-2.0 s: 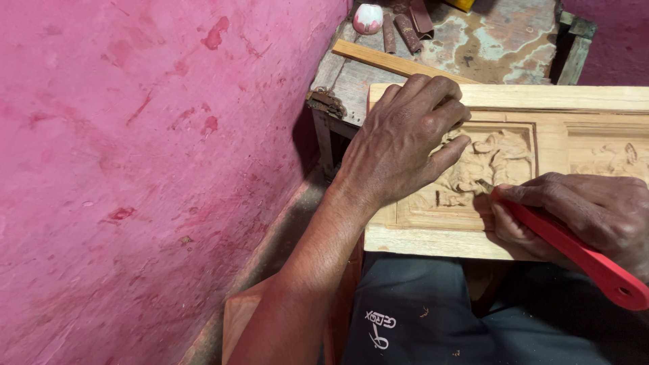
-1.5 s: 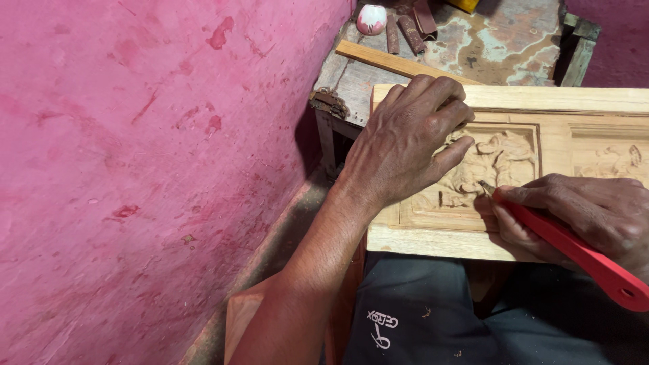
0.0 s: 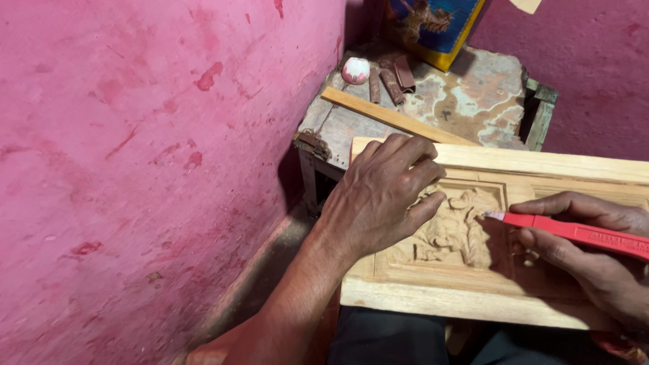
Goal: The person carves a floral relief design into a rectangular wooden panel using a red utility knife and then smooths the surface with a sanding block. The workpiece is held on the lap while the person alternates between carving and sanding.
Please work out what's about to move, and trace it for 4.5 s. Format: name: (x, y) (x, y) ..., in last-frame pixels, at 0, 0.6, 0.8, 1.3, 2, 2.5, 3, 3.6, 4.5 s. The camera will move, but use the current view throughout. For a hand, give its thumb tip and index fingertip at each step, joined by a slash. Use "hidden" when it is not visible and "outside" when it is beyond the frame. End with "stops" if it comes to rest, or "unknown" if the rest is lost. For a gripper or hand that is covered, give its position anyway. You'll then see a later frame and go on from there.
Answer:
red utility knife: (576, 233) (569, 244) (557, 241) (553, 240) (555, 231) (578, 212) (562, 192) (521, 151) (443, 209)
left hand: (440, 200)/(434, 175) (440, 199)/(435, 173) (441, 199)/(435, 176) (442, 200)/(436, 175) (443, 198)/(436, 175) (443, 199)/(436, 174) (440, 197)/(434, 173) (450, 197)/(437, 175) (421, 216)/(437, 197)
right hand: (529, 243)/(528, 226) (517, 244)/(510, 222) (515, 244)/(505, 224) (513, 244)/(503, 223) (514, 238)/(499, 224) (550, 218)/(536, 211) (528, 215)/(523, 206) (504, 188)/(486, 169) (566, 186)/(528, 186)

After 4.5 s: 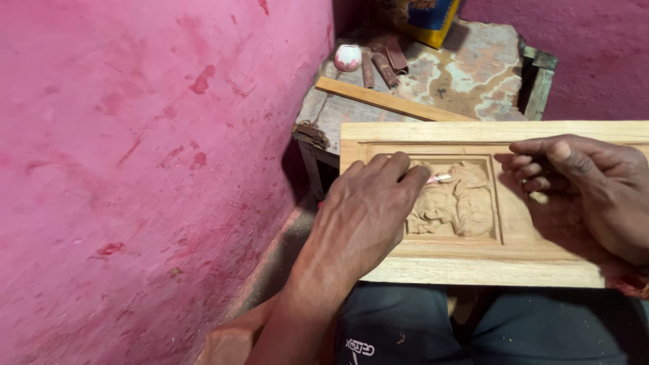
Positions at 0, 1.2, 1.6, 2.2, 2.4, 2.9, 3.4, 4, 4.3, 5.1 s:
red utility knife: (430, 181) (350, 227) (348, 218) (343, 199) (344, 197) (342, 195) (342, 195) (340, 220) (449, 224) (554, 121)
left hand: (409, 191)/(424, 171) (435, 204)/(448, 185) (440, 202)/(437, 199) (431, 200)/(443, 188) (432, 199)/(445, 187) (435, 202)/(443, 190) (438, 200)/(445, 191) (441, 163)/(439, 152) (424, 149)/(418, 155) (399, 147)/(360, 111)
right hand: (554, 149)/(518, 154) (525, 168)/(506, 167) (523, 169)/(503, 171) (520, 172)/(499, 175) (521, 170)/(499, 173) (522, 170)/(500, 172) (521, 173)/(500, 172) (507, 205)/(502, 186) (482, 257)/(486, 188) (511, 158)/(495, 147)

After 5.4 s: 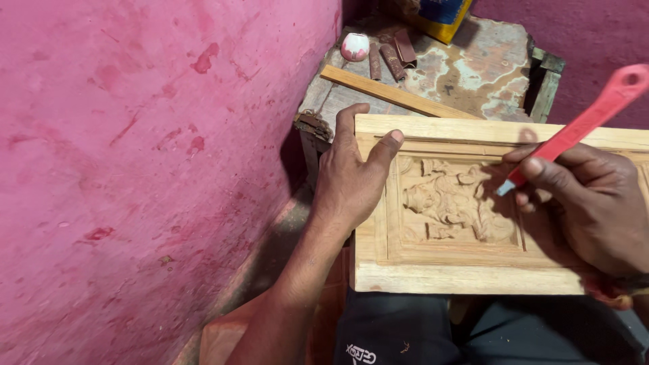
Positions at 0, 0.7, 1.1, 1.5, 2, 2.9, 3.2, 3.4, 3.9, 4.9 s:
red utility knife: (578, 129) (552, 161) (557, 161) (551, 153) (576, 139) (567, 192) stops
carved wooden panel: (512, 207) (492, 199) (497, 201) (495, 200) (497, 201) (505, 202) stops
left hand: (399, 135)/(363, 108) (400, 130)/(367, 110) (401, 131)/(372, 113) (401, 132)/(370, 111) (402, 131)/(370, 111) (421, 162)/(392, 103) stops
right hand: (533, 163)/(510, 165) (516, 177)/(515, 159) (518, 177)/(505, 157) (508, 175)/(499, 158) (571, 158)/(554, 162) (521, 195)/(512, 187) (521, 198)/(509, 190) (522, 198)/(510, 188) (524, 201)/(512, 190) (529, 200)/(518, 193)

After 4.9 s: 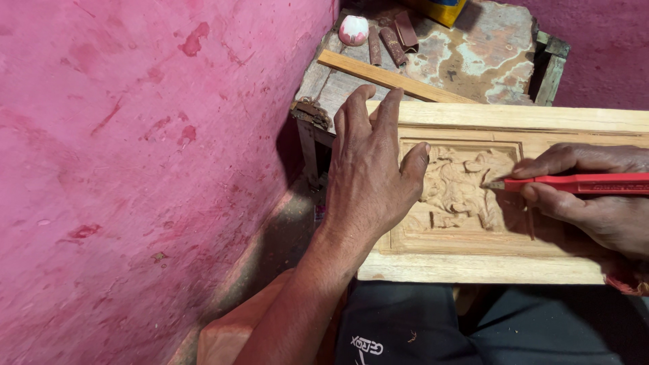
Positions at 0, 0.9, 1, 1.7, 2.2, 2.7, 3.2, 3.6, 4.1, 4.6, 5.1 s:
red utility knife: (578, 185) (580, 186) (580, 187) (578, 188) (578, 189) (578, 192) (578, 193) (577, 193) (578, 195) (577, 199) (576, 201)
right hand: (534, 190)/(523, 183) (531, 191)/(522, 189) (536, 190)/(529, 189) (528, 191)/(523, 187) (533, 191)/(524, 189) (539, 198)/(526, 192) (531, 193)/(521, 190) (533, 194)/(524, 190) (536, 197)/(528, 193) (531, 206)/(521, 197) (533, 206)/(525, 198)

